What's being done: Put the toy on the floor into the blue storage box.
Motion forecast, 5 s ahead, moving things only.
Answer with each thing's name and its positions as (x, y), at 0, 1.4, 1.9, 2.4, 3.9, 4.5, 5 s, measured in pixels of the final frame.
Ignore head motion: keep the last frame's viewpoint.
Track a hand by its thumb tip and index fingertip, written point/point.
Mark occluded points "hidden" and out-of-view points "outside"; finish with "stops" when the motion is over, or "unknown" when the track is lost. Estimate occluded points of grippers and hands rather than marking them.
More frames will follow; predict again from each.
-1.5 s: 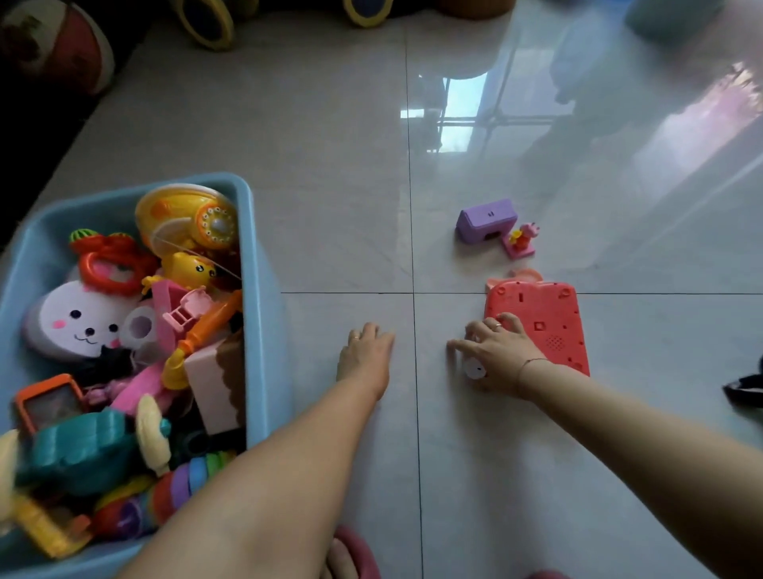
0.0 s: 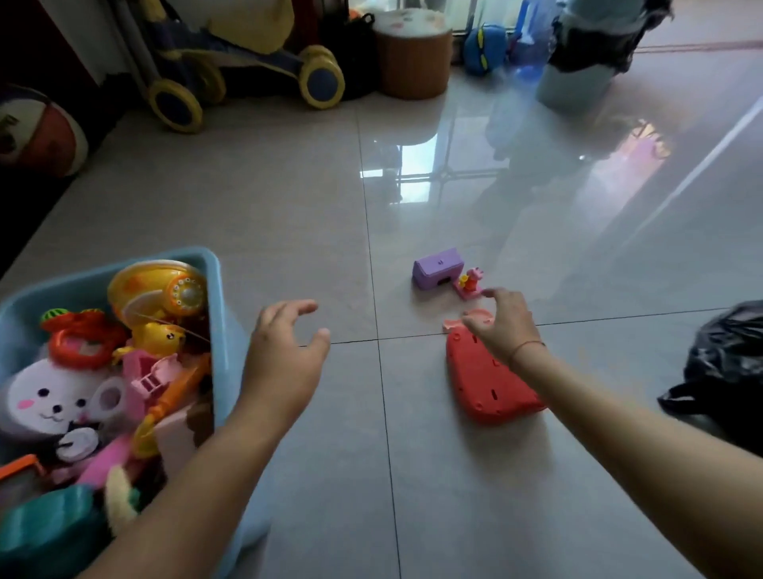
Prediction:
purple toy house block: (438, 269) (303, 225) (51, 366) (90, 347) (86, 353) stops
pink toy figurine on a base: (470, 283) (374, 277) (150, 301) (173, 318) (183, 323) stops
red and white toy piano: (491, 372) (491, 372) (491, 372) (491, 372) (471, 408) hidden outside
small peach-pink plastic toy piece: (470, 320) (470, 320) (470, 320) (470, 320) (472, 341) (362, 254) (175, 323)
left hand: (321, 327)/(316, 300) (315, 253)/(287, 222) (75, 390)/outside (110, 364)/(68, 333) (467, 395)/(433, 396) (209, 445)/(158, 373) (91, 472)/(70, 412)
right hand: (463, 319)/(480, 293) (381, 265)/(379, 257) (161, 320)/(139, 295) (180, 361)/(171, 333) (487, 338)/(486, 329) (348, 258)/(341, 269) (135, 374)/(157, 328)

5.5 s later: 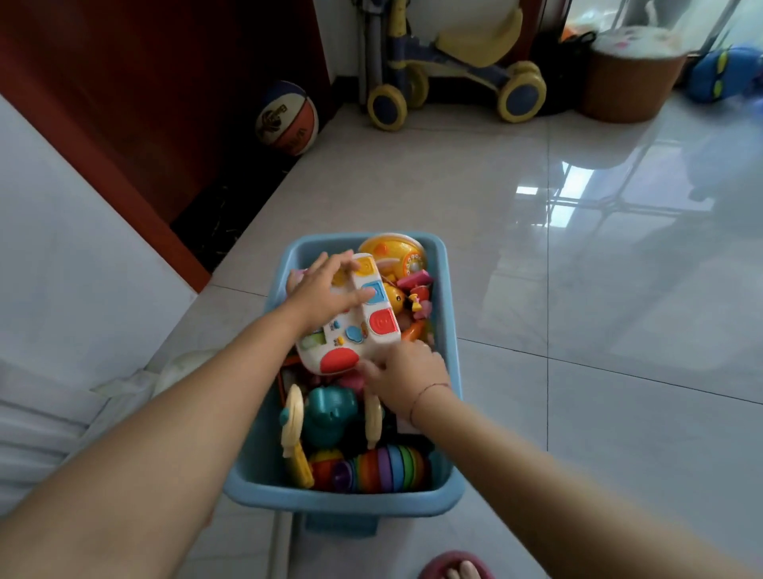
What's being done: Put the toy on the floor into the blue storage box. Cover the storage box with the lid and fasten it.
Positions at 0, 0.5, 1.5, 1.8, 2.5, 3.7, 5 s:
red and white toy piano: (348, 316) (327, 325) (318, 372) (356, 353) (367, 370) (559, 400) (559, 400)
teal and cream animal toy: (330, 414) (328, 420) (339, 447) (332, 452) (374, 475) (665, 419) (665, 419)
blue storage box: (352, 376) (352, 376) (352, 376) (352, 376) (352, 376) (525, 388) (596, 530)
left hand: (376, 292)/(356, 264) (354, 333)/(328, 265) (371, 328)/(348, 300) (379, 293)/(342, 282) (398, 315)/(346, 291) (390, 344)/(366, 317) unknown
right hand: (359, 355)/(375, 377) (315, 442)/(330, 385) (363, 465)/(331, 432) (349, 461)/(329, 428) (405, 463)/(377, 426) (643, 420)/(648, 371) unknown

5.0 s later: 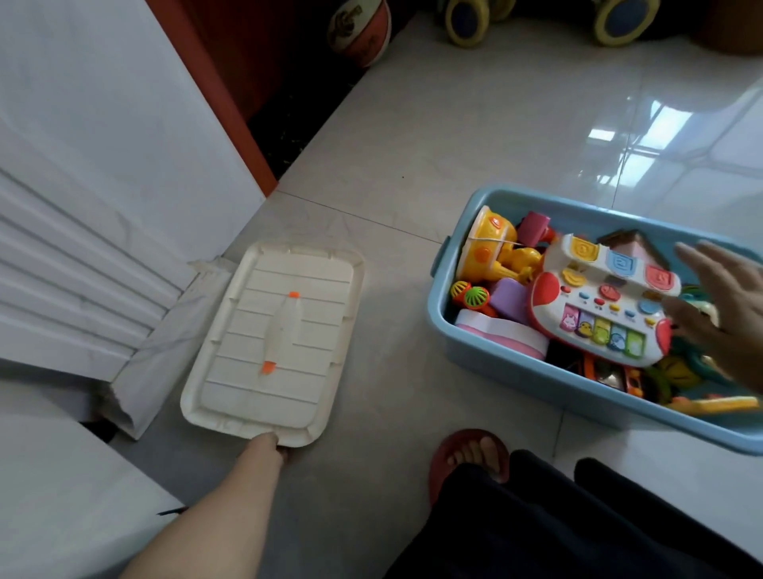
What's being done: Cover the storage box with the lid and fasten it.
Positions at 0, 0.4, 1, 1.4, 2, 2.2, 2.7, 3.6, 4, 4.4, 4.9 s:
white box lid with orange handle: hidden (300, 282) hidden outside outside (752, 256) outside outside outside outside outside

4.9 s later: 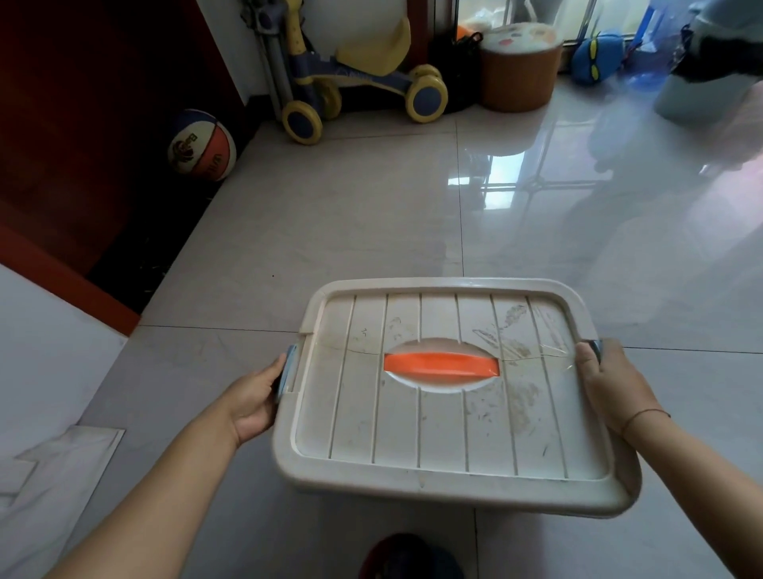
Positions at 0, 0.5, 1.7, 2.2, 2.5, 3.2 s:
blue storage box: (451, 504) (451, 504) (451, 504) (451, 504) (454, 518) (222, 553)
white box lid with orange handle: (447, 382) (448, 384) (449, 384) (445, 383) (439, 380) (261, 404)
left hand: (288, 351)/(314, 366) (311, 382)/(312, 404) (319, 342)/(319, 358) (315, 338)/(296, 354) (311, 376)/(302, 386) (132, 501)/(142, 529)
right hand: (579, 344)/(586, 351) (574, 346)/(584, 329) (576, 346)/(580, 360) (581, 348)/(580, 355) (587, 405)/(608, 381) (405, 384)/(407, 387)

